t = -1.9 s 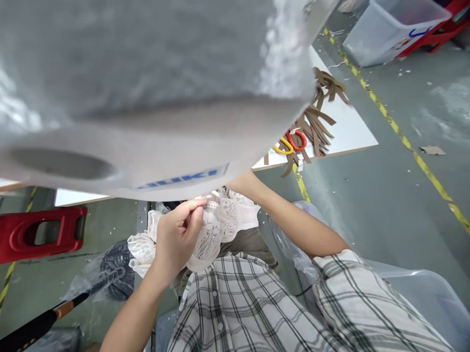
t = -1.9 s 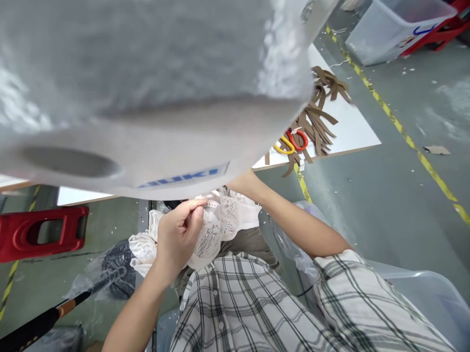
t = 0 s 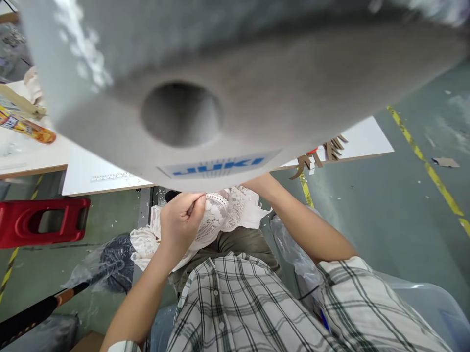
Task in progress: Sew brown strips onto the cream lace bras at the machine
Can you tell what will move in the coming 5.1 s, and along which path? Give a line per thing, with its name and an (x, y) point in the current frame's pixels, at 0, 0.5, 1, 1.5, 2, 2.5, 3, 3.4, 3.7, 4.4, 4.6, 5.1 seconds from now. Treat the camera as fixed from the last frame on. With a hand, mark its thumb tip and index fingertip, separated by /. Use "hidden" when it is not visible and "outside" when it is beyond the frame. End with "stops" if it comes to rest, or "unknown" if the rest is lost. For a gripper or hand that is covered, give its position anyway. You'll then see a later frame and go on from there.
cream lace bra with brown bow: (224, 211) (227, 210) (230, 209) (233, 210) (229, 211) (228, 211) (215, 233) (223, 271) (207, 275) (242, 260) (239, 256) (240, 270)
brown fabric strip: hidden hidden hidden hidden (231, 181) (232, 179) (259, 280) (217, 231) hidden hidden hidden hidden
brown fabric strip: hidden hidden hidden hidden hidden hidden hidden hidden hidden (278, 136) (279, 138) (257, 222)
left hand: (201, 198)/(208, 196) (201, 198)/(206, 195) (203, 197)/(207, 194) (201, 197)/(206, 192) (198, 197)/(202, 191) (194, 196)/(198, 191) (198, 223)/(189, 238) (211, 274)/(206, 291) (161, 224)/(167, 229) (236, 230)/(228, 242) (231, 227)/(222, 240) (236, 244)/(231, 236)

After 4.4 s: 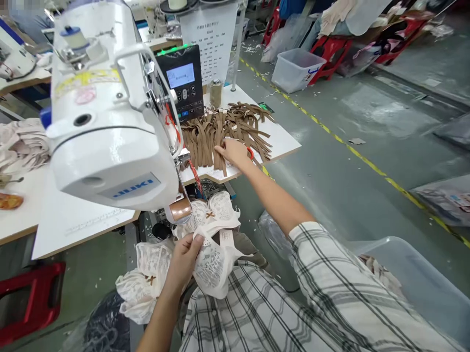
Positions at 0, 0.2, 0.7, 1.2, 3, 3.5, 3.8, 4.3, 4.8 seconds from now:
cream lace bra with brown bow: (213, 259) (211, 257) (207, 264) (201, 267) (188, 235) (191, 233) (194, 234) stops
brown fabric strip: (222, 156) (224, 157) (212, 222) (202, 222) hidden hidden hidden hidden hidden
left hand: (202, 235)/(201, 248) (198, 234)/(196, 249) (202, 245)/(201, 241) (197, 245)/(198, 259) (178, 217)/(184, 209) (178, 216)/(184, 210) (178, 217)/(184, 210) (176, 219)/(181, 212) (174, 221)/(179, 213)
right hand: (217, 147)/(224, 148) (218, 139)/(219, 140) (206, 205)/(206, 213) (202, 225)/(200, 226) unknown

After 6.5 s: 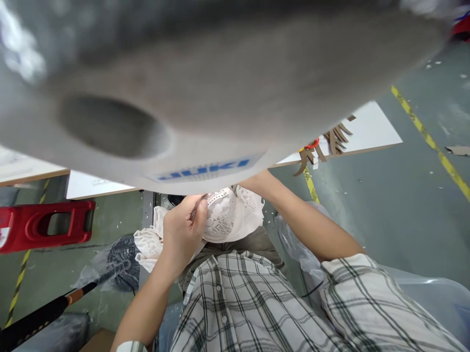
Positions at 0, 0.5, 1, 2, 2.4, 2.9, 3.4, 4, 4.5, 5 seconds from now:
cream lace bra with brown bow: (229, 215) (232, 214) (234, 212) (227, 215) (224, 214) (263, 238) (264, 234) (258, 253) (294, 257) hidden
brown fabric strip: hidden hidden hidden (229, 183) (228, 180) (237, 196) (239, 241) (224, 220) (351, 215) hidden
left hand: (203, 203)/(208, 194) (203, 202)/(207, 193) (202, 202)/(206, 193) (194, 197)/(192, 189) (189, 194)/(188, 190) (227, 224)/(230, 221) (205, 235)/(208, 266) (210, 245)/(214, 225) (209, 226)/(212, 219) (210, 219)/(211, 204)

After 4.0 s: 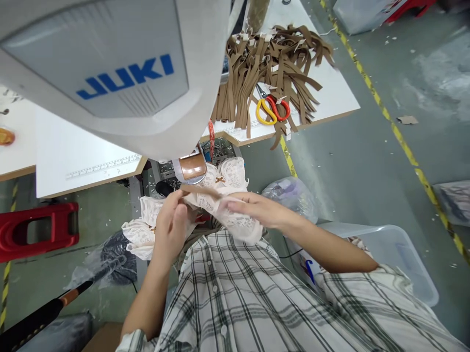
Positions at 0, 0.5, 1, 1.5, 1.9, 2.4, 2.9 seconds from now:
cream lace bra with brown bow: (234, 215) (266, 215) hidden hidden hidden hidden hidden
cream lace bra with brown bow: (142, 231) (142, 231) (142, 231) (139, 240) (133, 282) (274, 219) (263, 211)
brown fabric strip: (201, 191) (309, 169) hidden hidden hidden hidden hidden
brown fabric strip: hidden hidden hidden hidden hidden (247, 114) (268, 109)
left hand: (187, 214)/(193, 198) (192, 204)/(195, 198) (194, 200)/(194, 186) (140, 253)/(140, 258) (153, 251)/(158, 252) (220, 191)/(217, 201) (213, 200)/(213, 205)
right hand: (225, 201)/(215, 208) (316, 190)/(304, 156) (239, 163)/(242, 156) (203, 197)/(207, 182) (179, 279)/(188, 265) (245, 110)/(256, 111) (257, 96)/(261, 103)

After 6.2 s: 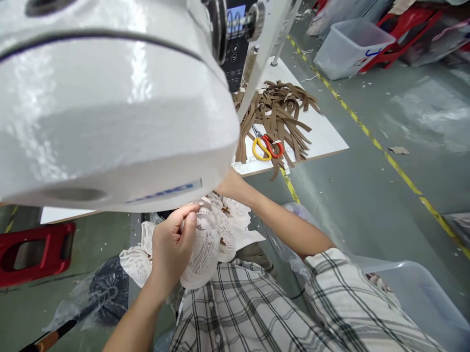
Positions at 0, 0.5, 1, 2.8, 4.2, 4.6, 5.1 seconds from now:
cream lace bra with brown bow: (213, 241) (215, 240) (214, 239) (211, 234) (213, 231) (209, 233) (197, 251)
brown fabric strip: hidden hidden hidden hidden (208, 196) (205, 199) (188, 205)
left hand: (192, 215)/(198, 208) (186, 218)/(192, 212) (182, 219)/(189, 212) (186, 211)/(191, 206) (178, 212)/(182, 205) (177, 215)/(183, 208) (159, 237)/(162, 232)
right hand: (199, 176)/(201, 178) (198, 176)/(197, 176) (195, 177)/(192, 176) unknown

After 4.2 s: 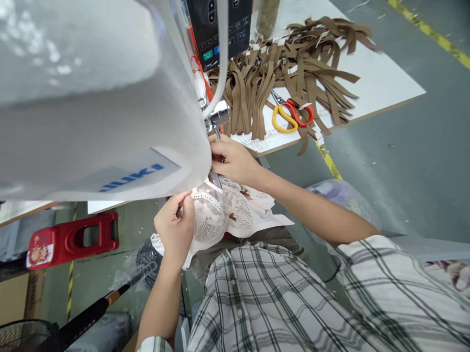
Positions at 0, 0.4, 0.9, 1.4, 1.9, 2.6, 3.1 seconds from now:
cream lace bra with brown bow: (224, 215) (221, 217) (214, 234) (247, 267) (240, 266) (242, 269) (236, 268)
brown fabric strip: (216, 180) (217, 183) (201, 191) (195, 240) hidden hidden hidden
left hand: (187, 198)/(191, 191) (186, 201)/(192, 194) (177, 222)/(180, 217) (223, 257)/(225, 262) (228, 230)/(226, 236) (225, 230)/(222, 240) (216, 228)/(214, 237)
right hand: (202, 161)/(203, 164) (226, 179)/(227, 171) (241, 220)/(250, 220) (237, 243)/(243, 249) (256, 125)/(267, 125) (262, 70)/(269, 80) (277, 40)/(272, 52)

